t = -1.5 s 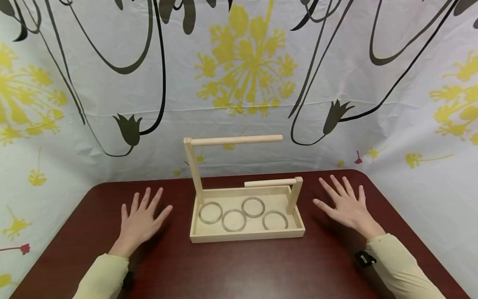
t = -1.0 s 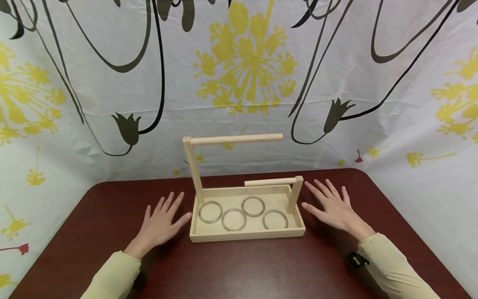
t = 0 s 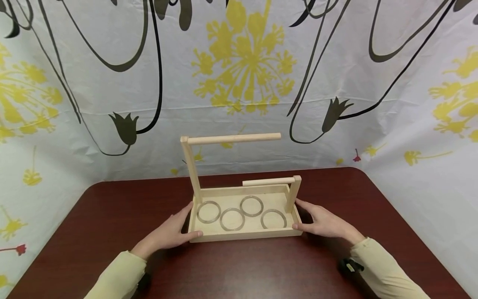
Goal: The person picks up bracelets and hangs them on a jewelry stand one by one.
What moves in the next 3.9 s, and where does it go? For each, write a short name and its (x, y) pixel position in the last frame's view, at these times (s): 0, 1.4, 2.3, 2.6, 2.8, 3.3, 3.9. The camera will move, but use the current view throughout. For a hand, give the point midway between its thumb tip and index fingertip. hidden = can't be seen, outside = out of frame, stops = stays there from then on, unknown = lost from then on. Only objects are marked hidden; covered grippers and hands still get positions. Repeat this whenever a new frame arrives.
right hand: (298, 211) (284, 225) (248, 228) (239, 226) (235, 222) (229, 221) (229, 221)

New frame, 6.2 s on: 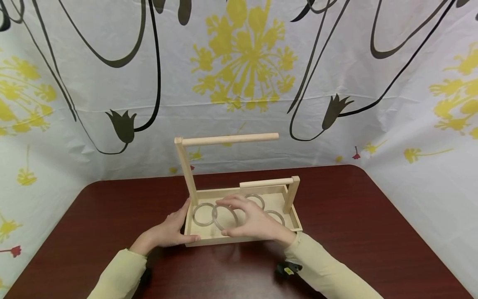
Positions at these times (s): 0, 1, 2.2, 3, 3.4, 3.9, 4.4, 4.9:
translucent grey bangle bracelet: (225, 217) (248, 197) (284, 171) (285, 147) (280, 139) (270, 140) (262, 140) (256, 141)
right hand: (223, 217) (248, 195) (286, 169) (288, 144) (280, 137) (274, 138) (264, 138) (258, 140)

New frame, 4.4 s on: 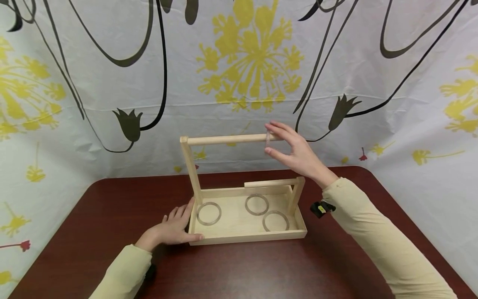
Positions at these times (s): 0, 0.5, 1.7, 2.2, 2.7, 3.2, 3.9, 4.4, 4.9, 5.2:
translucent grey bangle bracelet: (268, 140) (262, 141) (241, 144) (227, 145) (215, 146) (205, 147) (200, 147) stops
right hand: (270, 138) (264, 140) (241, 143) (228, 146) (215, 147) (206, 147) (199, 146) (201, 146) (205, 156) (207, 172)

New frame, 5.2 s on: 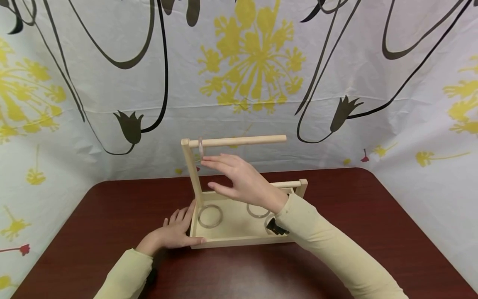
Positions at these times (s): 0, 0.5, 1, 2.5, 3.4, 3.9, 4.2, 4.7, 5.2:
right hand: (209, 175) (214, 185) (214, 193) (213, 210) (212, 210) (211, 213) stops

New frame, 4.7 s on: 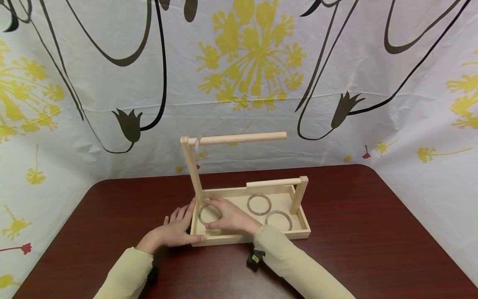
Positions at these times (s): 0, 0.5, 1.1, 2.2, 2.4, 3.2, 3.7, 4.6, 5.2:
translucent grey bangle bracelet: (211, 215) (211, 215) (211, 215) (209, 216) (209, 216) (212, 217) (219, 218) (232, 224) (241, 225)
right hand: (209, 213) (210, 214) (211, 214) (208, 213) (208, 213) (212, 216) (218, 217) (230, 224) (238, 224)

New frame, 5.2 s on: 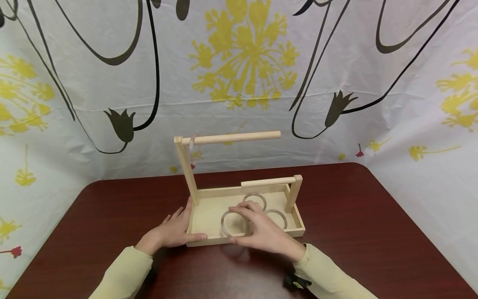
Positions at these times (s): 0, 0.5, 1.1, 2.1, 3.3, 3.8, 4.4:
translucent grey bangle bracelet: (235, 224) (241, 223) (246, 220) (260, 200) (289, 169) (293, 152) (279, 142)
right hand: (233, 224) (238, 224) (243, 221) (260, 198) (292, 168) (296, 150) (279, 138)

